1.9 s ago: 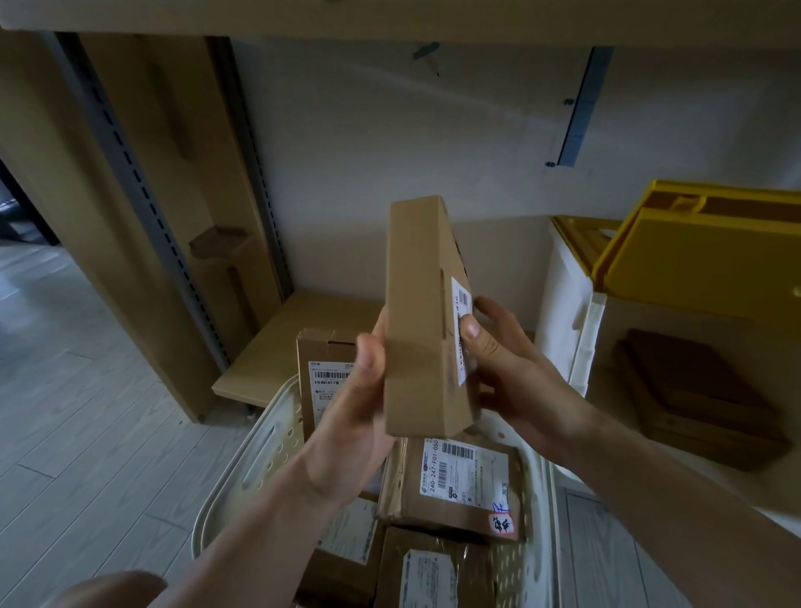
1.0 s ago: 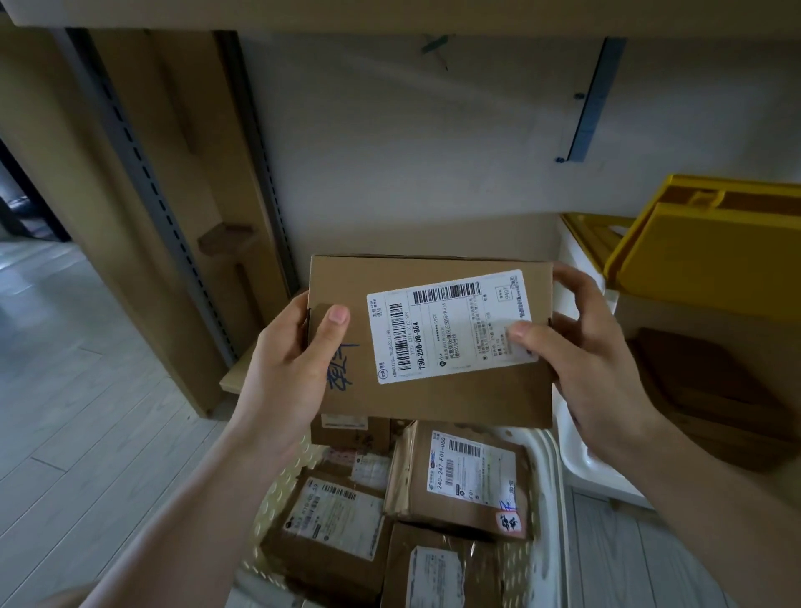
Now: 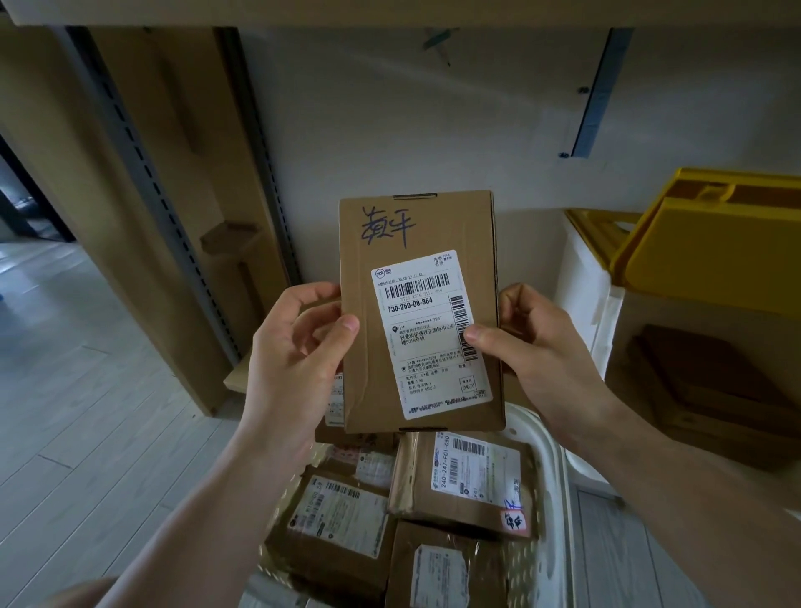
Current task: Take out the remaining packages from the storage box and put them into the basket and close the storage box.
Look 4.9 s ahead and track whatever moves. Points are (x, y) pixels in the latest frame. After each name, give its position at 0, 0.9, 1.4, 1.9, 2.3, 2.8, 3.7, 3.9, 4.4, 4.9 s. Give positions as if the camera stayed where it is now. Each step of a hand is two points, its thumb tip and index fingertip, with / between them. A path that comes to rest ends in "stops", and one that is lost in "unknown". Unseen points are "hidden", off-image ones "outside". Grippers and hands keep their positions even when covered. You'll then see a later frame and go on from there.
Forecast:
small cardboard parcel with handwriting above its label: (421, 311) (357, 389) (348, 401) (342, 403) stops
creased flat cardboard parcel with handwriting below its label: (716, 374) (716, 374) (716, 374) (716, 374) (716, 374) (716, 374) (716, 374) (716, 374) (792, 360) (781, 362)
left hand: (352, 319)/(347, 295) (312, 378)/(314, 365) (322, 386)/(316, 377) (324, 394)/(315, 384) (342, 366)/(317, 326) (459, 374)/(462, 321) (622, 355)/(600, 355) (611, 343)/(599, 345) (598, 341)/(602, 349) (601, 340)/(601, 345)
right hand: (469, 329)/(506, 332) (399, 376)/(400, 377) (379, 394)/(400, 358) (381, 398)/(403, 357) (413, 399)/(425, 339) (505, 418)/(496, 338) (706, 419)/(710, 370) (692, 410)/(696, 369) (676, 387)/(740, 378) (671, 377)/(733, 365)

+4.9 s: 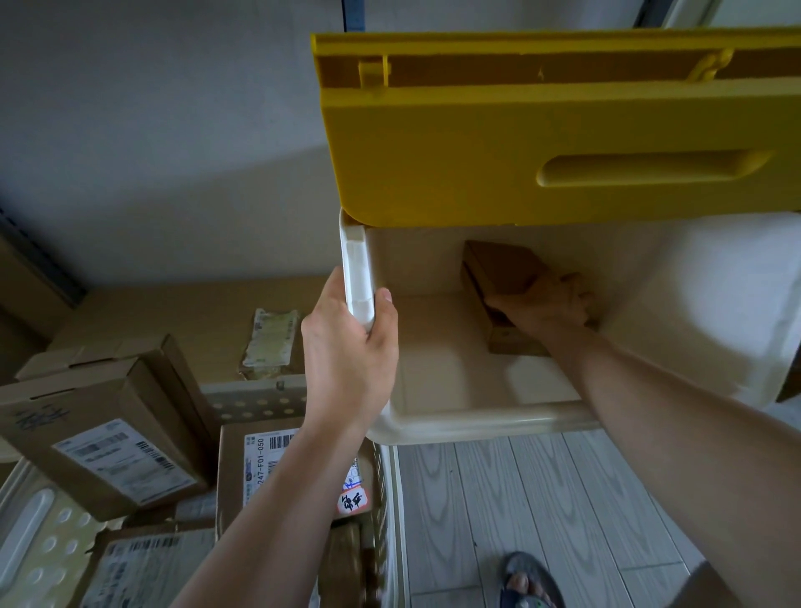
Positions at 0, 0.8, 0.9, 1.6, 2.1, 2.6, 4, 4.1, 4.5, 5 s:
creased flat cardboard parcel with handwriting below its label: (511, 278) (478, 300) (483, 311) (506, 366) (508, 422) (300, 457) outside (3, 399) (48, 387) (61, 366)
left hand: (378, 288)/(380, 293) (366, 348)/(359, 306) (365, 358)/(375, 335) (452, 377)/(443, 385) (446, 459)/(379, 481) (172, 467)/(151, 503) outside/(14, 296) outside/(28, 299) outside/(24, 316) outside
right hand: (485, 298)/(535, 271) (473, 333)/(510, 291) (472, 346)/(513, 305) (546, 330)/(550, 338) (556, 342)/(591, 340) (386, 363)/(414, 370) (38, 356)/(22, 339) (39, 360)/(29, 340) (80, 367)/(189, 262) (172, 309)/(211, 270)

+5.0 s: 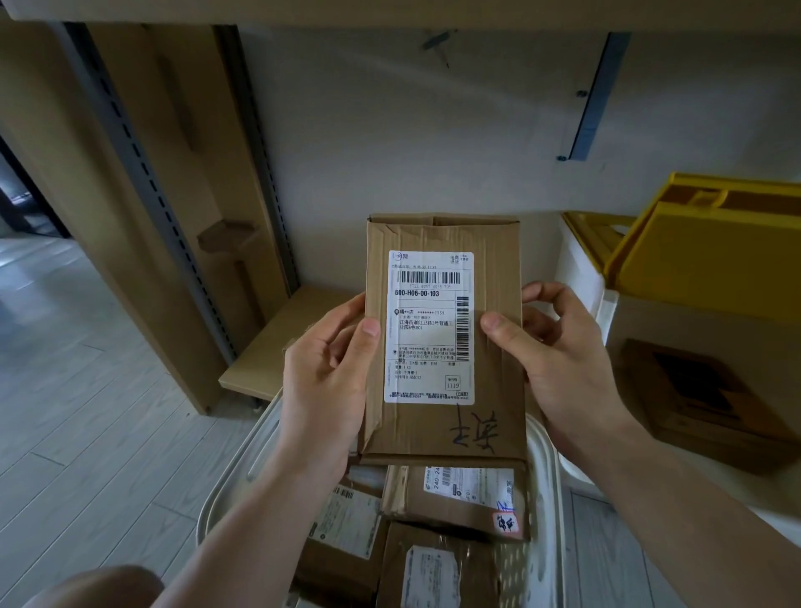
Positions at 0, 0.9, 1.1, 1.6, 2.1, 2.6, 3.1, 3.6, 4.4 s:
creased flat cardboard parcel with handwriting below its label: (443, 338) (355, 399) (342, 409) (335, 411) (323, 414) (340, 419) stops
One by Wacom cardboard box: (707, 395) (707, 395) (707, 395) (707, 395) (707, 395) (707, 395) (707, 395) (707, 395) (691, 395)
left hand: (376, 327)/(383, 295) (298, 378)/(322, 361) (287, 396)/(305, 396) (307, 396)/(308, 386) (313, 407)/(294, 390) (340, 375)/(321, 323) (481, 389)/(489, 338) (581, 384)/(595, 338) (620, 352)/(609, 326)
right hand: (486, 321)/(515, 301) (394, 405)/(418, 394) (386, 416)/(401, 408) (367, 441)/(381, 414) (362, 447)/(369, 395) (416, 426)/(419, 355) (531, 403)/(532, 340) (656, 412)/(655, 371) (669, 395)/(723, 389)

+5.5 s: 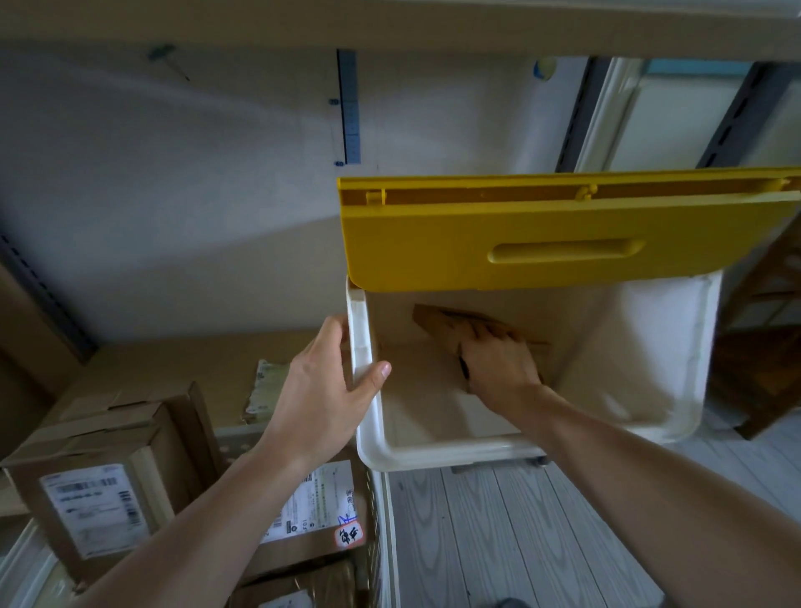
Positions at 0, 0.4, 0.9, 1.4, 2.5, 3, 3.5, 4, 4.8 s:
One by Wacom cardboard box: (478, 333) (452, 340) (497, 385) (488, 400) (296, 402) (239, 352) (262, 356) (268, 354) (259, 383)
left hand: (388, 358)/(368, 343) (365, 378)/(360, 318) (433, 404)/(450, 365) (421, 458)/(421, 378) (86, 487)/(47, 412) (7, 448)/outside (69, 368)/(68, 324) (90, 363)/(86, 317) (50, 379)/(73, 349)
right hand: (478, 357)/(459, 319) (477, 381)/(455, 348) (447, 430)/(433, 388) (528, 341)/(501, 333) (310, 363)/(262, 367) (240, 379)/(190, 352) (272, 350)/(257, 312) (273, 333)/(254, 303) (245, 299)/(274, 266)

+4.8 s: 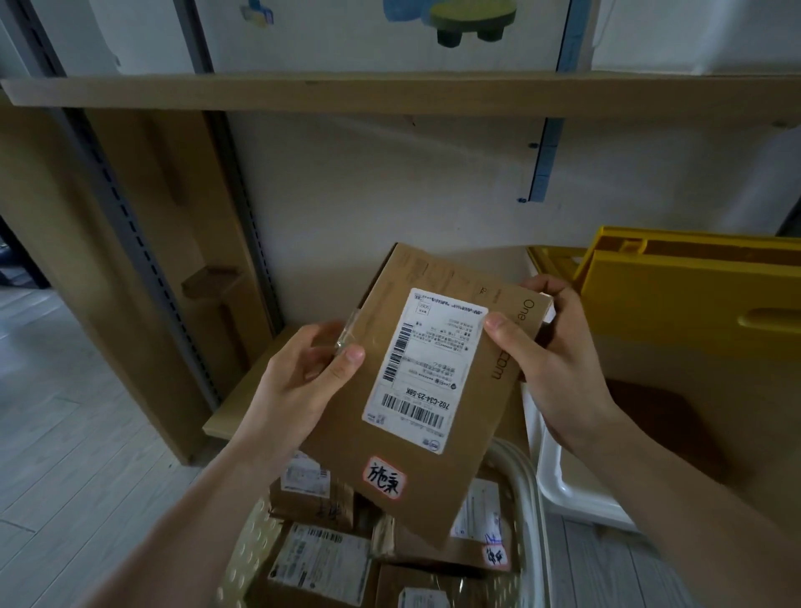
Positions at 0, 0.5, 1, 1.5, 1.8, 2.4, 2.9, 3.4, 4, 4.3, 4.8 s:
One by Wacom cardboard box: (423, 386) (391, 309) (390, 311) (391, 345) (407, 356) (415, 359) (413, 358) (406, 358) (337, 413) (309, 444) (313, 446)
left hand: (360, 348)/(350, 329) (336, 354)/(338, 339) (311, 336)/(306, 320) (305, 317)/(300, 286) (329, 331)/(336, 303) (337, 335)/(346, 307) (334, 335)/(336, 302) (334, 350)/(326, 302) (279, 405)/(294, 370) (254, 437)/(266, 418) (263, 443)/(263, 420)
right hand: (490, 316)/(515, 292) (485, 314)/(532, 347) (462, 351)/(523, 265) (468, 347)/(486, 333) (486, 328)/(487, 340) (497, 324)/(487, 288) (494, 330)/(486, 293) (479, 348)/(478, 304) (392, 419)/(398, 384) (354, 457)/(360, 435) (353, 460)/(368, 454)

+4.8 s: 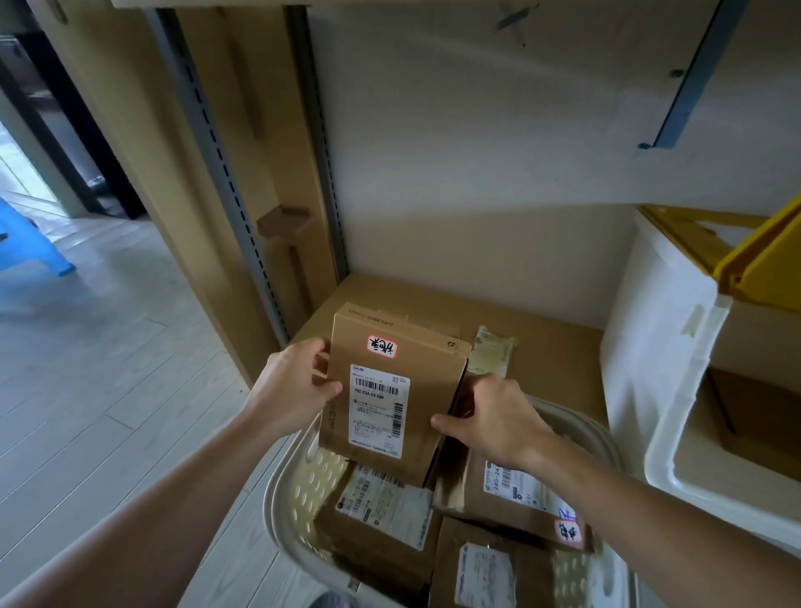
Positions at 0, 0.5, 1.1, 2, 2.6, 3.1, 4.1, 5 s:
One by Wacom cardboard box: (390, 395) (383, 415) (388, 418) (395, 420) stops
thin plain brown cardboard parcel: (761, 420) (761, 420) (761, 420) (761, 420) (761, 420) (761, 420) (784, 416) outside
left hand: (339, 385)/(340, 362) (333, 403)/(337, 381) (357, 409)/(352, 384) (546, 364)/(537, 276) (761, 389)/(703, 337) (690, 365)/(701, 362) (692, 370)/(684, 384) (715, 407)/(732, 373)
right hand: (430, 415)/(445, 412) (420, 433)/(439, 426) (428, 436)/(456, 435) (565, 390)/(583, 309) (799, 455)/outside (763, 440)/(772, 397) (730, 435)/outside outside

